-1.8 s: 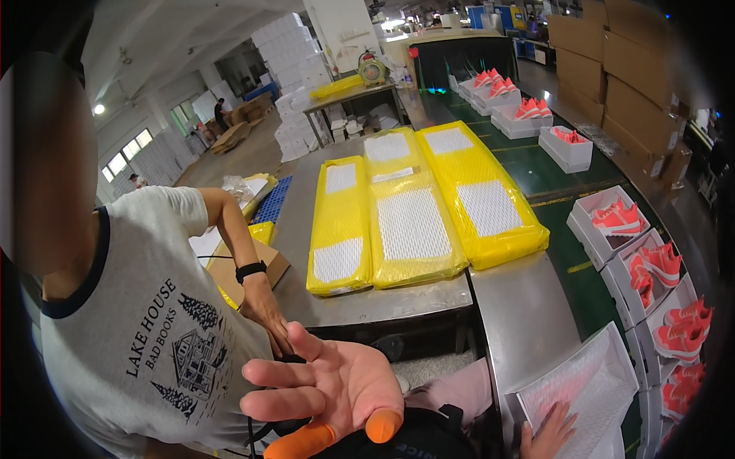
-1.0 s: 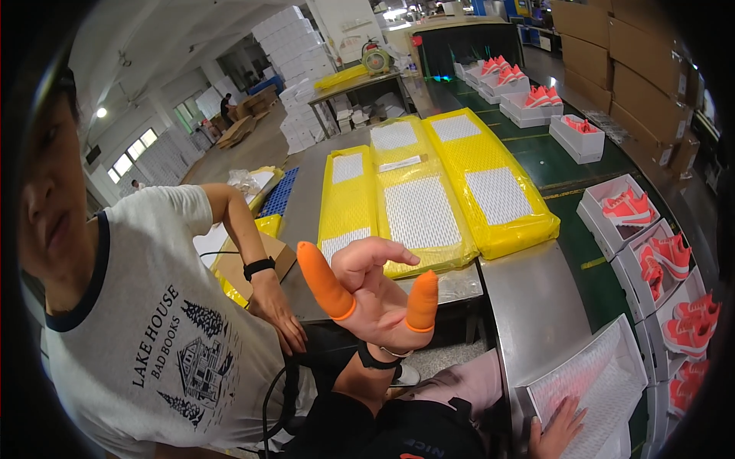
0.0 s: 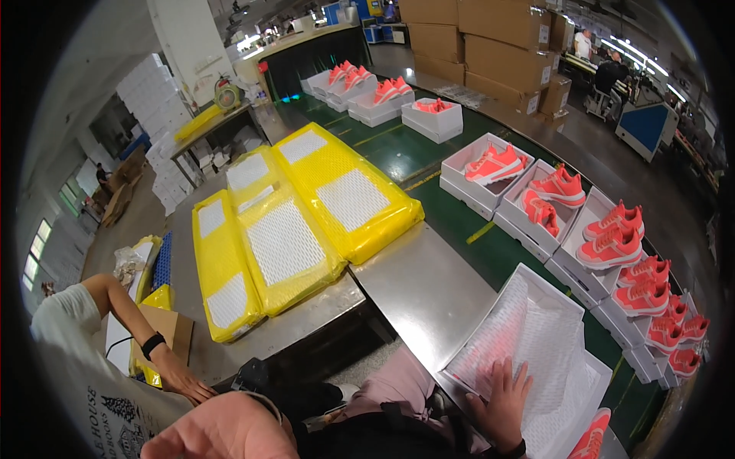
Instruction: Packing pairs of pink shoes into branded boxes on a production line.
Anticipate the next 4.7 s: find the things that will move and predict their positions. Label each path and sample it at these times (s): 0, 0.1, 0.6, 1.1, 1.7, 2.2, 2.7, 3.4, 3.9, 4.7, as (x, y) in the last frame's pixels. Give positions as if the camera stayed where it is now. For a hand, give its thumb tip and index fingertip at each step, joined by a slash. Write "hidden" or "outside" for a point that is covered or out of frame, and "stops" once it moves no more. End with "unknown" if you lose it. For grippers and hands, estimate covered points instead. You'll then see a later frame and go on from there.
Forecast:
pink sneaker: (591, 436) (591, 436) (591, 436) (591, 436) (591, 436) (591, 436) (605, 339) (482, 345) (487, 340) (468, 344)
left hand: outside outside/(160, 449) (282, 428)/(128, 403) (146, 248)/(143, 193) (485, 348)/(493, 330) (487, 385)/(487, 379) (529, 392)/(547, 371) (501, 420)/(519, 401) (497, 411)/(504, 398) (206, 258)/(204, 213)
right hand: (468, 399)/(502, 366) (467, 396)/(498, 364) (461, 399)/(490, 369) (465, 396)/(493, 365) (512, 418)/(530, 400) outside/(576, 458) (580, 401)/(601, 384) (504, 404)/(522, 379) (507, 397)/(522, 375) (484, 403)/(503, 369)

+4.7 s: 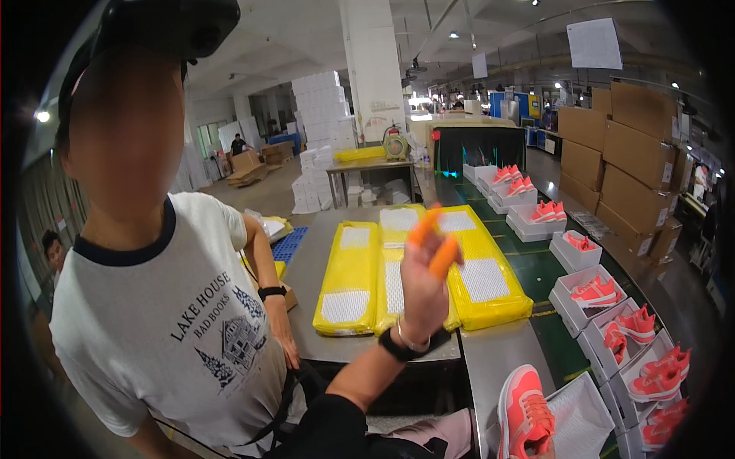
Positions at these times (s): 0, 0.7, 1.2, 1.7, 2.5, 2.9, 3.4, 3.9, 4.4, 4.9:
white wrapping sheet: (578, 419) (578, 419) (578, 419) (578, 419) (578, 419) (578, 419) (586, 458) (597, 409) (576, 418) (572, 424)
pink sneaker: (526, 413) (519, 417) (520, 415) (526, 426) (597, 384) (557, 451) (561, 446) (593, 413) hidden hidden
left hand: (451, 254)/(453, 231) (463, 366)/(460, 364) (442, 221)/(424, 194) (524, 384)/(547, 360) (595, 383)/(585, 380) (568, 439)/(564, 431) (541, 452)/(552, 440) (566, 394)/(577, 384) (540, 434)/(568, 418) (551, 433)/(575, 413)
right hand: outside/(541, 439) (510, 455)/(532, 441) (510, 451)/(537, 433) (509, 456)/(536, 441) outside outside outside outside/(566, 424) outside outside

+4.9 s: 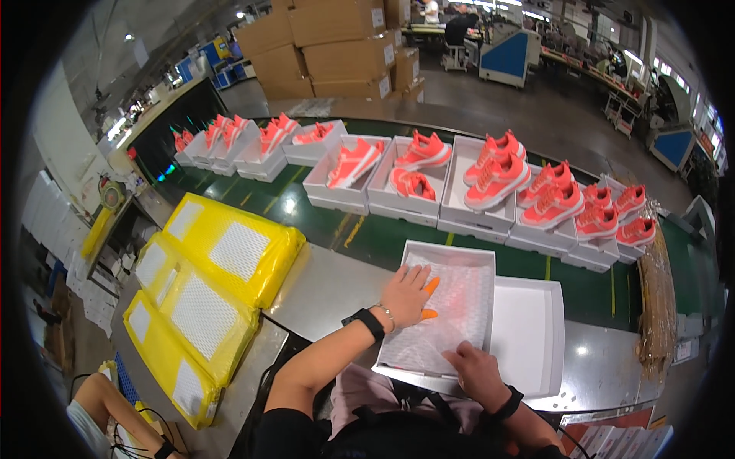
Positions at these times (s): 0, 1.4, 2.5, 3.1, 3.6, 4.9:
white shoe box: (439, 312) (439, 312) (474, 332) (685, 270) (672, 236) hidden
white GEOX box lid: (526, 335) (488, 307) (482, 312) (692, 268) (678, 233) hidden
white wrapping sheet: (442, 312) (422, 280) hidden hidden hidden hidden
white shoe box: (482, 186) (482, 186) (482, 186) (482, 186) (486, 196) (435, 308)
white GEOX box lid: (473, 231) (473, 231) (473, 231) (473, 231) (481, 239) (448, 387)
left hand: (437, 309)/(438, 276) (456, 335)/(437, 290) (385, 324)/(408, 327) (442, 318)/(441, 296) (472, 242)/(476, 234) (436, 371)/(441, 358)
right hand: (461, 367)/(448, 357) (539, 347)/(530, 322) (502, 355)/(491, 343) (689, 277)/(681, 270) (588, 281)/(582, 261) (556, 374)/(574, 347)

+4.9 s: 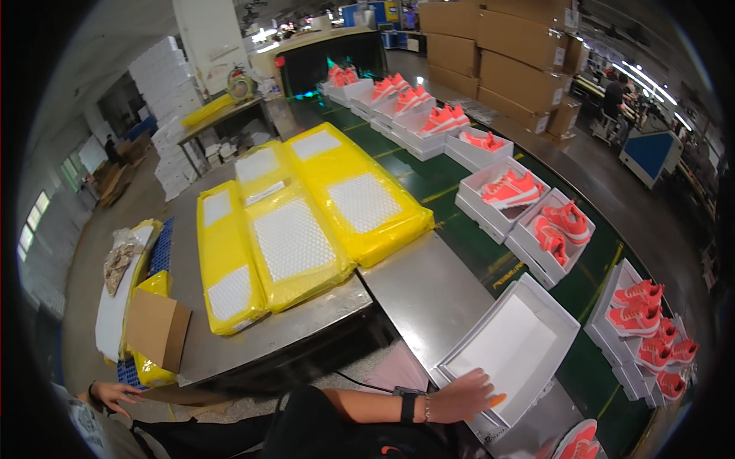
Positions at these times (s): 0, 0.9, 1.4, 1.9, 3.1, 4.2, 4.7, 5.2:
white shoe box: (508, 350) (492, 319) (502, 342) (495, 327) (488, 333) stops
white GEOX box lid: (488, 422) (546, 408) (543, 415) stops
white wrapping sheet: hidden hidden (301, 234) (292, 228) (494, 344) (448, 286) (483, 301) (529, 345)
pink sneaker: (574, 439) (574, 439) (574, 439) (574, 439) (574, 439) (462, 334) (451, 327) (463, 358)
left hand: (479, 404)/(491, 394) (472, 389)/(463, 379) (412, 301)/(410, 274) (325, 243)/(326, 249) (399, 249)/(391, 232) (371, 200)/(391, 203) (476, 344)/(491, 334) (508, 347)/(511, 321)
right hand: (552, 458)/(579, 444) outside/(566, 446) (513, 425)/(529, 392) (435, 381)/(438, 344) (593, 442)/(608, 433) (480, 322)/(476, 332) (460, 326)/(475, 322) (518, 395)/(540, 371)

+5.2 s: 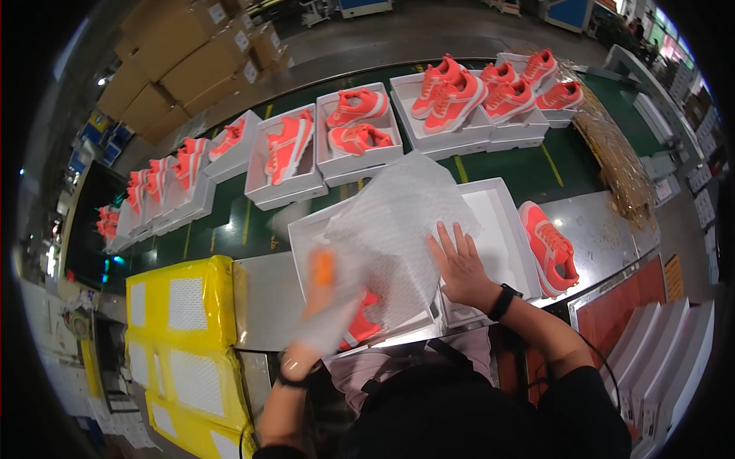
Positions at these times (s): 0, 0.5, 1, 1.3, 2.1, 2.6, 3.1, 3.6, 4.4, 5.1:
white GEOX box lid: (488, 247) (488, 247) (488, 247) (488, 247) (488, 247) (488, 247) (488, 247) (488, 247) (470, 210) (355, 268)
white wrapping sheet: (390, 247) (410, 244) (412, 249) (445, 251) (417, 257) (441, 255) (425, 247) (356, 272) (366, 293) hidden
pink sneaker: (549, 248) (549, 248) (552, 244) (559, 201) (333, 232) (367, 260) (376, 265) hidden hidden hidden
left hand: (368, 283)/(352, 254) (368, 297)/(362, 255) (388, 318)/(379, 281) (401, 293)/(396, 246) (314, 231)/(301, 232) (346, 243)/(344, 257) (360, 258)/(357, 250) (362, 301)/(349, 255) (388, 258)/(363, 220) (342, 300)/(322, 280)
right hand: (444, 271)/(432, 239) (482, 275)/(469, 262) (548, 280)/(559, 275) (542, 263)/(554, 254) (451, 283)/(444, 282) (490, 288)/(484, 289) (451, 277)/(443, 270) (403, 325)/(383, 320) (524, 215)/(503, 183) (411, 254)/(413, 221)

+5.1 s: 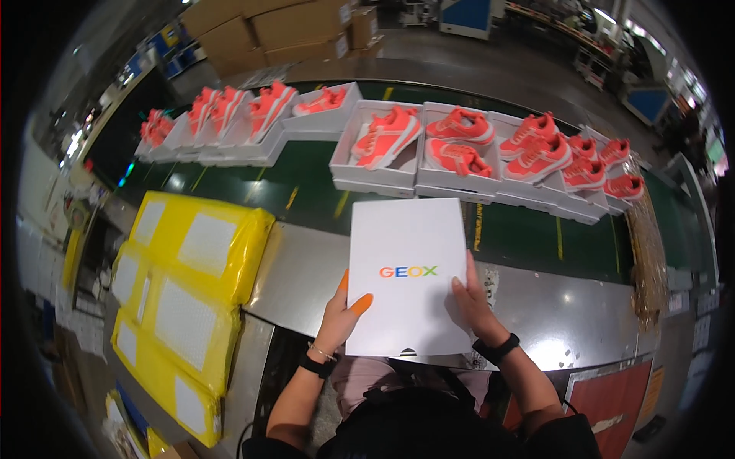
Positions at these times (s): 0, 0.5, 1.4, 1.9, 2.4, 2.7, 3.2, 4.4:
white shoe box: (408, 287) (471, 311) (671, 203) (671, 203) hidden hidden hidden hidden
white GEOX box lid: (408, 273) (489, 295) (677, 200) (677, 200) hidden hidden hidden hidden
white shoe box: (378, 147) (378, 147) (384, 144) (368, 177) (375, 274) (386, 278) stops
pink sneaker: (388, 138) (388, 138) (388, 138) (381, 170) (390, 291) (403, 305) (545, 303) (577, 306)
pink sneaker: hidden hidden (377, 132) (363, 165) (366, 256) (384, 259) (382, 265) (549, 318)
left hand: (372, 298)/(358, 270) (367, 312)/(380, 305) (379, 202)/(379, 178) (358, 231)/(356, 216) (382, 349)/(379, 344) (378, 353)/(378, 339) (388, 272)/(386, 233) (378, 368)/(382, 341)
right hand: (454, 281)/(468, 251) (478, 323)/(473, 311) (587, 257)/(576, 232) (501, 245)/(482, 219) (425, 275)/(408, 233) (433, 298)/(408, 276) (532, 333)/(559, 322) (472, 366)/(512, 328)

